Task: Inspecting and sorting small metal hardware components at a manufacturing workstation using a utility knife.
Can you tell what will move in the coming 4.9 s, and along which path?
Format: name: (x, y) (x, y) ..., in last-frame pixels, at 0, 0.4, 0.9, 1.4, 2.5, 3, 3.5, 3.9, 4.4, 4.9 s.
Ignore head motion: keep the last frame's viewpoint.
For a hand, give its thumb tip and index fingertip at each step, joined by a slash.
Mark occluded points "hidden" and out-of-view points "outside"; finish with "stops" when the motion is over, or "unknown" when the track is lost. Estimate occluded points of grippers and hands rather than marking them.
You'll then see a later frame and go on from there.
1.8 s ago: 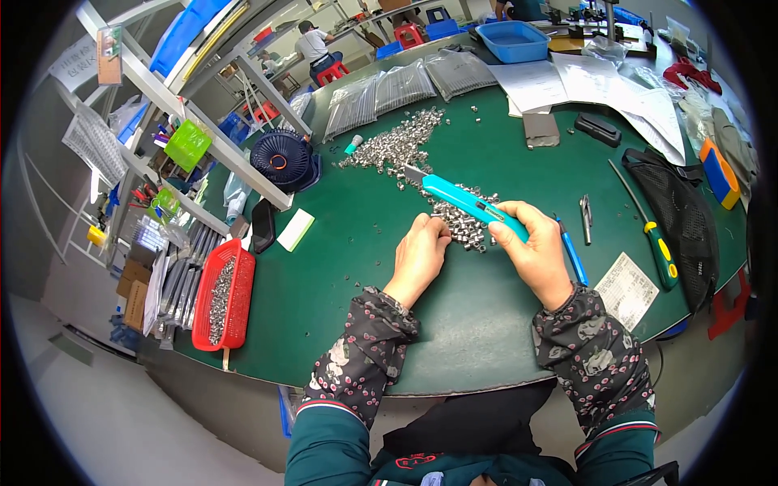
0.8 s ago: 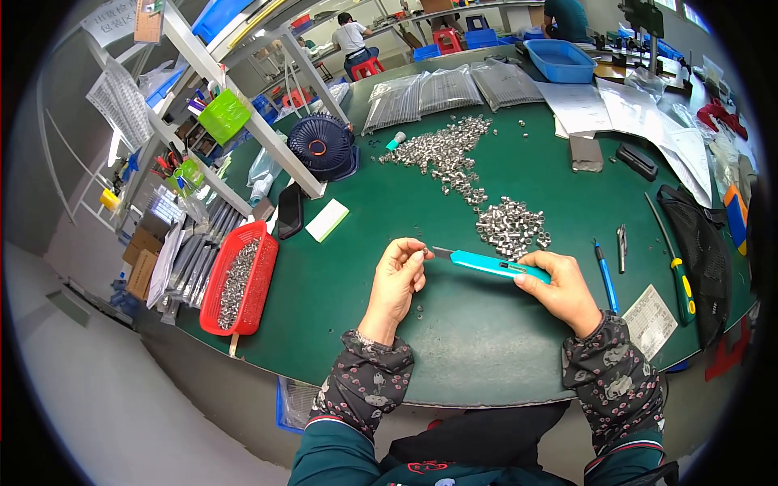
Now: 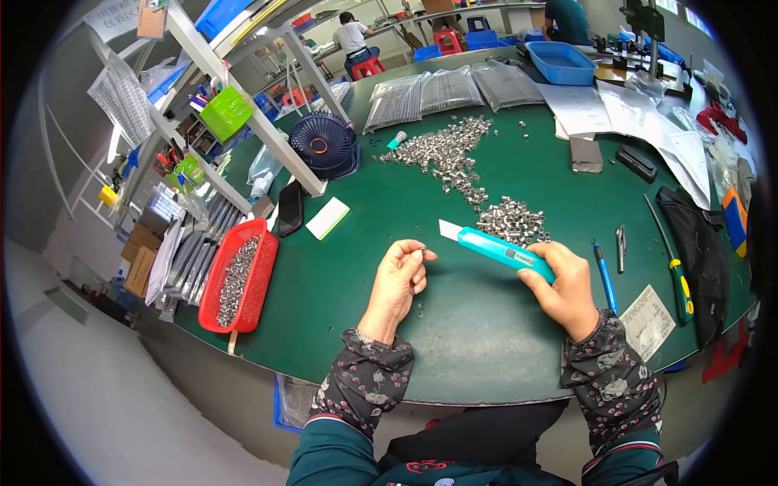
teal utility knife: (498, 250) (493, 260) (490, 271) (510, 230) (510, 231) (492, 262) (490, 265) (490, 267) (486, 274) (491, 260)
small silver metal part: (424, 252) (424, 249) (429, 252) (420, 254) (445, 248) (425, 259) (420, 256) (422, 255) (424, 258) (419, 256)
left hand: (421, 252)/(423, 246) (420, 252)/(421, 244) (427, 256)/(428, 248) (417, 254)/(418, 250) (440, 249)/(442, 247) (415, 263)/(422, 254) (416, 257)/(422, 248) (418, 259)/(421, 249) (421, 261)/(424, 252) (415, 259)/(420, 248)
right hand: (522, 275)/(531, 254) (518, 278)/(523, 259) (516, 285)/(520, 268) (531, 258)/(541, 240) (530, 258)/(537, 241) (517, 279)/(522, 262) (515, 283)/(521, 265) (514, 284)/(520, 265) (511, 293)/(515, 274) (517, 279)/(524, 260)

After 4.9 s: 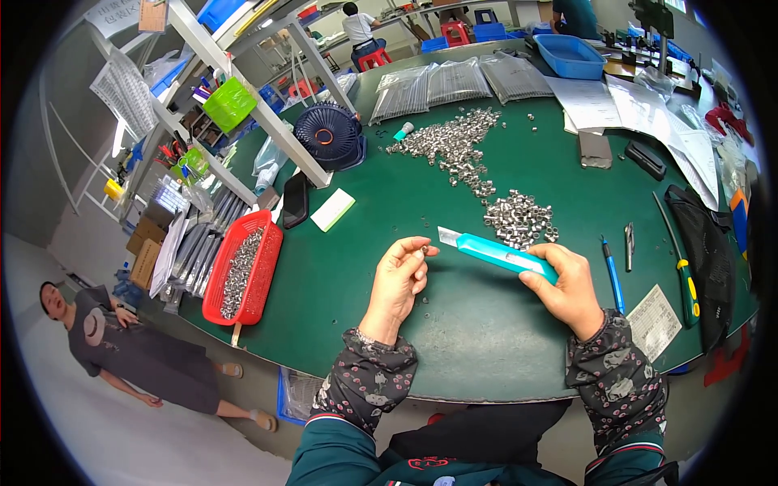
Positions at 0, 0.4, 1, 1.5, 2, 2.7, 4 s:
teal utility knife: (500, 255) (498, 258) (500, 246) (520, 222) (515, 230) (549, 203) (492, 266)
left hand: (422, 252)/(427, 242) (424, 252)/(424, 240) (435, 250)/(428, 232) (374, 239)/(386, 236) (195, 237)/(217, 238) (489, 262)/(493, 248) (414, 247)/(420, 241)
right hand: (525, 275)/(533, 255) (523, 278)/(529, 258) (531, 270)/(538, 253) (545, 247)/(550, 235) (539, 255)/(547, 241) (559, 230)/(566, 220) (518, 285)/(522, 269)

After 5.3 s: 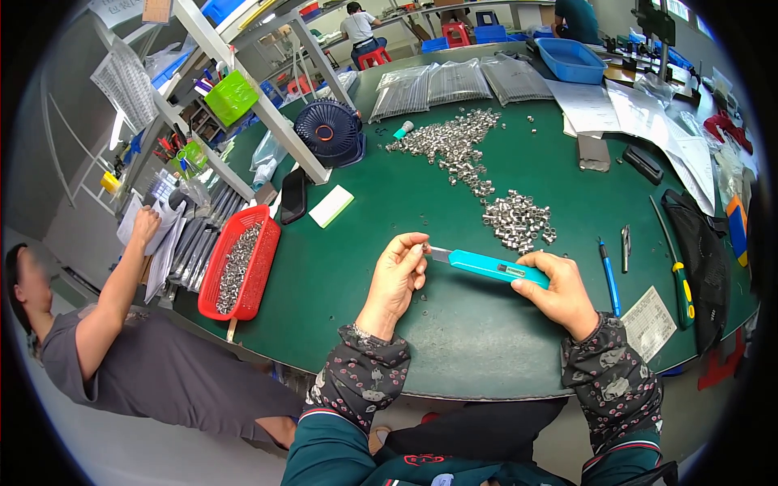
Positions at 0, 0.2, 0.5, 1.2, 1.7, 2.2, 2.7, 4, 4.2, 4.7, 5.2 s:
small silver metal part: (425, 248) (427, 251) (428, 253) (427, 257) (426, 258) (424, 263) (424, 270) (423, 249) (423, 248) (425, 253) (426, 254)
left hand: (419, 245)/(424, 239) (422, 248)/(427, 242) (422, 246)/(428, 247) (420, 246)/(429, 254) (419, 243)/(427, 259) (418, 244)/(423, 263) (423, 252)/(419, 271) (411, 244)/(419, 247) (413, 246)/(418, 241) (419, 249)/(425, 246) (418, 251)/(427, 250)

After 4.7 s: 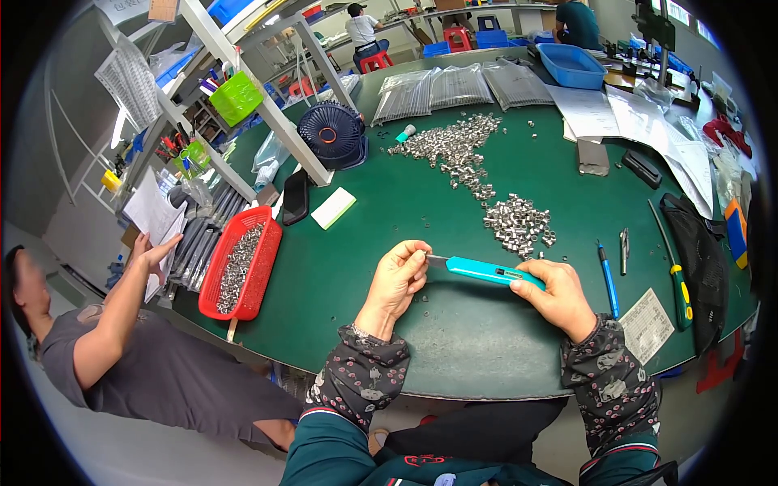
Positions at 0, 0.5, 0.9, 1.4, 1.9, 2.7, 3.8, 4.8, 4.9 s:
teal utility knife: (486, 272) (488, 269) (498, 251) (498, 253) (491, 267) (497, 251) (524, 220) (539, 208) (539, 207)
small silver metal part: (427, 255) (427, 256) (420, 247) (416, 243) (422, 250) (421, 248) (415, 247) hidden hidden
left hand: (421, 251)/(427, 248) (420, 253)/(429, 252) (412, 244)/(422, 247) (407, 243)/(415, 242) (414, 246)/(419, 242) (411, 245)/(424, 249) (408, 241)/(413, 245) (521, 265)/(523, 259) (520, 263)/(521, 257)
right hand: (513, 287)/(517, 279) (516, 285)/(526, 266) (527, 274)/(538, 255) (524, 280)/(530, 258) (516, 286)/(521, 269) (521, 278)/(529, 259) (546, 250)/(547, 238) (552, 238)/(560, 226) (552, 239)/(560, 226)

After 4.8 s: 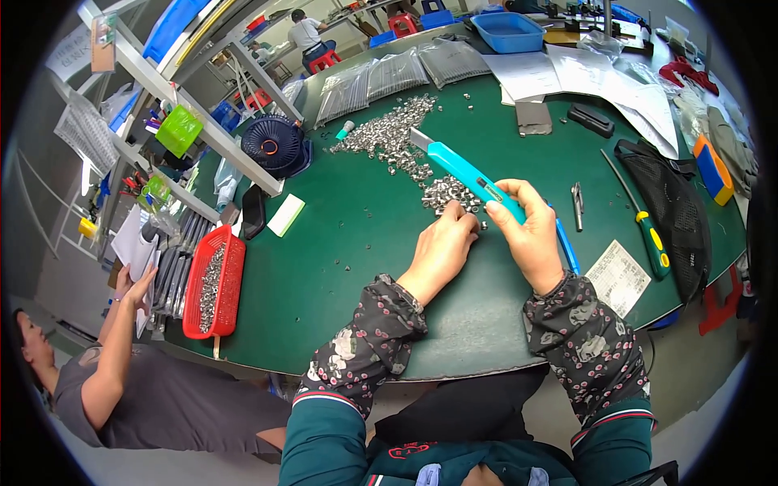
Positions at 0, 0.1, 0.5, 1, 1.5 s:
teal utility knife: (470, 177) (470, 177) (470, 177) (445, 226) (436, 247)
left hand: (471, 238)/(472, 231) (470, 236)/(469, 229) (470, 242)/(470, 230) (369, 239)/(371, 229) (367, 235)/(375, 230)
right hand: (489, 205)/(498, 191) (490, 206)/(498, 192) (489, 206)/(497, 190) (472, 240)/(475, 224) (464, 260)/(464, 246)

